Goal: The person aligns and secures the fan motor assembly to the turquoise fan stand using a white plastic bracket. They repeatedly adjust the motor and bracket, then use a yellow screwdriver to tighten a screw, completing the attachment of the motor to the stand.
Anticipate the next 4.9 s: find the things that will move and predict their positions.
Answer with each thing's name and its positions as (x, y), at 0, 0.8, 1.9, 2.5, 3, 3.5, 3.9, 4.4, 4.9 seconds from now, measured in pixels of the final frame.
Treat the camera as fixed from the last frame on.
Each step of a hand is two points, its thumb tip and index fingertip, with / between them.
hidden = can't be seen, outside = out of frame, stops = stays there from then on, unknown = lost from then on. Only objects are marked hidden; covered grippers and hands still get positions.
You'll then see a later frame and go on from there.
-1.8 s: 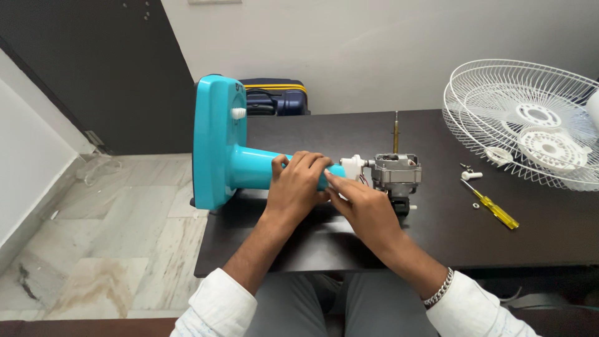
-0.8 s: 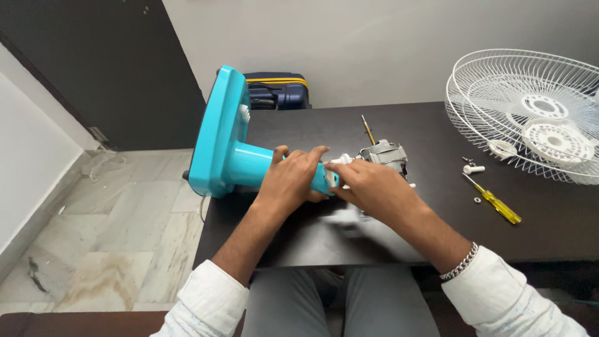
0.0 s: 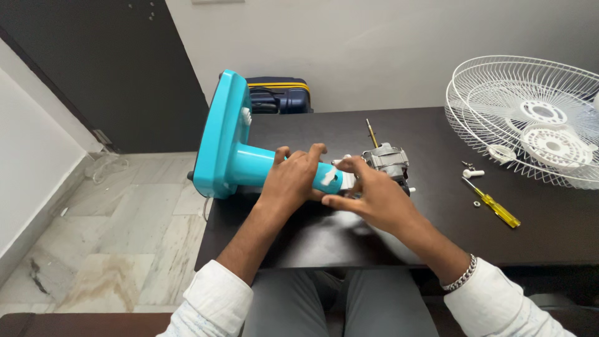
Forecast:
turquoise fan stand: (241, 159) (239, 160) (239, 160) (237, 161) (238, 164) (242, 166) (243, 168) (243, 167) (249, 168)
fan motor with white bracket: (386, 165) (385, 165) (400, 165) (392, 182) (393, 191) (408, 192) stops
white wing knob screw: (328, 177) (326, 173) (331, 177) (327, 166) (331, 166) (337, 174) (337, 174) (337, 173) (340, 169)
left hand: (325, 197)/(321, 151) (325, 198)/(320, 156) (326, 191)/(329, 152) (323, 178)/(326, 145) (327, 178)/(333, 142) (333, 188)/(334, 154) (333, 188)/(333, 154) (333, 186)/(333, 152) (344, 202)/(344, 153)
right hand: (322, 188)/(344, 165) (328, 200)/(348, 177) (357, 188)/(355, 152) (333, 209)/(333, 196) (335, 188)/(331, 177) (359, 183)/(343, 180) (358, 165)/(341, 169) (350, 168)/(338, 172) (356, 169)/(335, 176)

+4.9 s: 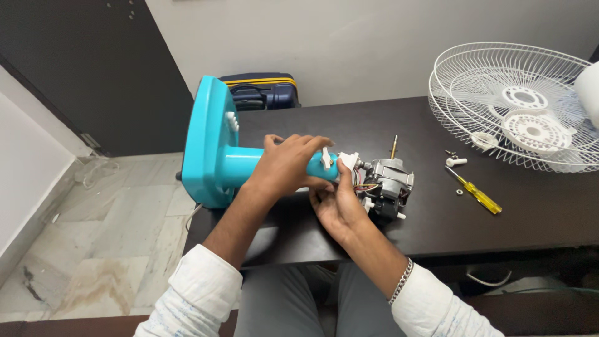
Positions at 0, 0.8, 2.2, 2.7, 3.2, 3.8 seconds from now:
turquoise fan stand: (229, 159) (228, 162) (222, 169) stops
white wing knob screw: (326, 159) (330, 164) (323, 141) (392, 147) (329, 129) (358, 155)
long brass bolt: hidden hidden hidden (407, 160) (473, 173) (490, 178)
left hand: (331, 191)/(329, 143) (326, 170)/(329, 160) (329, 142)/(313, 142) (410, 151)/(388, 144) (340, 134)/(332, 127) (365, 173)/(350, 143)
right hand: (342, 159)/(323, 167) (339, 171)/(322, 172) (368, 171)/(366, 160) (411, 170)/(406, 159) (476, 176)/(484, 164) (360, 174)/(359, 139)

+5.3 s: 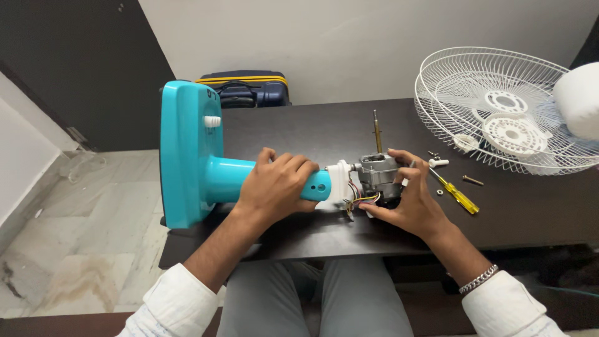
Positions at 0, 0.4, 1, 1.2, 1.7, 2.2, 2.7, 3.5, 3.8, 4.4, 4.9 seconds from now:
fan motor with white bracket: (377, 177) (380, 175) (379, 174) (379, 175) (381, 174) (383, 176) (391, 177) (393, 172) stops
white wing knob screw: (410, 170) (413, 170) (411, 168) (412, 166) (411, 168) (416, 155) (419, 153) (368, 173) (329, 185) (318, 181) (315, 178)
left hand: (314, 199)/(314, 169) (311, 195)/(311, 167) (312, 193)/(315, 166) (313, 193)/(316, 166) (315, 189)/(314, 165) (317, 186)/(312, 161) (317, 187)/(314, 157) stops
right hand: (362, 209)/(396, 174) (373, 202)/(403, 174) (374, 192)/(399, 173) (377, 186)/(397, 170) (360, 209)/(395, 170) (369, 193)/(400, 164) (383, 181)/(413, 157) (362, 178)/(359, 159) (326, 193)/(329, 181) (316, 181)/(319, 181) (315, 174)/(317, 181)

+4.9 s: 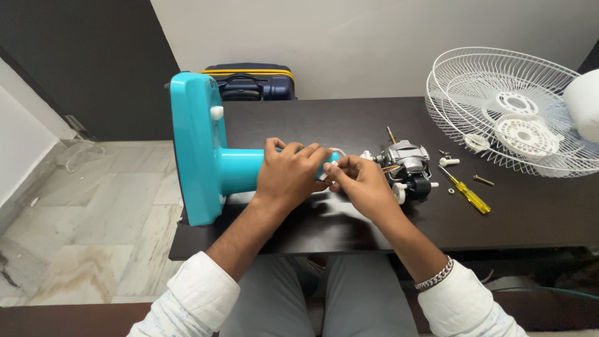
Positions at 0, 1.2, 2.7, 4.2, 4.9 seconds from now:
turquoise fan stand: (221, 166) (220, 163) (221, 156) (214, 156) (220, 146)
fan motor with white bracket: (405, 166) (405, 166) (401, 166) (411, 150) (393, 142)
white wing knob screw: (327, 170) (326, 174) (324, 171) (321, 160) (325, 152)
left hand: (332, 182)/(325, 153) (330, 183)/(327, 130) (326, 183)/(330, 151) (328, 172)/(332, 131) (330, 162)/(334, 128)
right hand: (327, 167)/(328, 173) (332, 205)/(356, 201) (399, 167)/(438, 134) (412, 161)/(445, 130) (390, 153)/(413, 116)

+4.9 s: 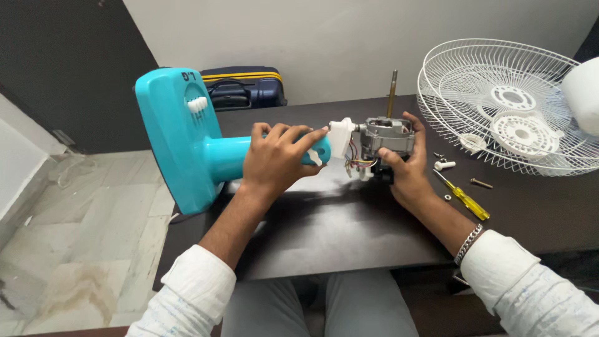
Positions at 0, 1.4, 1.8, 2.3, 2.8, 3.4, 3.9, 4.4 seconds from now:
fan motor with white bracket: (384, 142) (372, 159) (373, 159) (374, 161) (378, 153) (375, 155) (373, 157) (371, 159)
white wing knob screw: (314, 156) (308, 173) (307, 166) (306, 174) (315, 156) (313, 156) (311, 154) (310, 149)
left hand: (320, 166)/(322, 132) (317, 190)/(307, 160) (323, 177)/(306, 153) (292, 191)/(293, 143) (303, 170)/(311, 136) (305, 170)/(307, 143) (295, 164)/(312, 165) (301, 161)/(305, 145)
right hand: (381, 154)/(403, 116) (386, 141)/(388, 132) (388, 142)/(390, 134) (388, 142)/(391, 135) (403, 136)/(405, 131) (396, 140)/(401, 131) (391, 142)/(394, 133) (387, 145)/(392, 133)

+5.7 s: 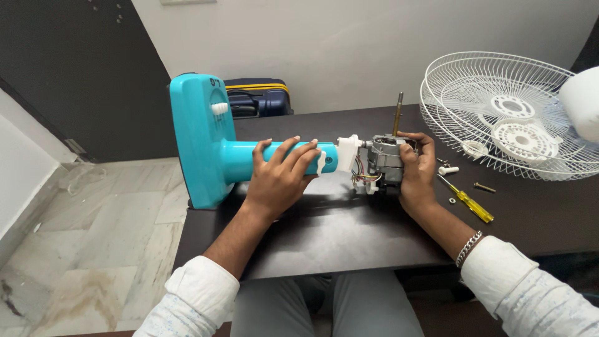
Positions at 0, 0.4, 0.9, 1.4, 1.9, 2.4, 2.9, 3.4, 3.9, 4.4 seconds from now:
left hand: (316, 176)/(314, 150) (316, 177)/(317, 150) (314, 169)/(325, 156) (316, 174)/(315, 150) (305, 171)/(328, 169) (309, 169)/(329, 161) (314, 175)/(311, 157) (311, 173)/(321, 168) (312, 174)/(324, 153) (312, 174)/(319, 149)

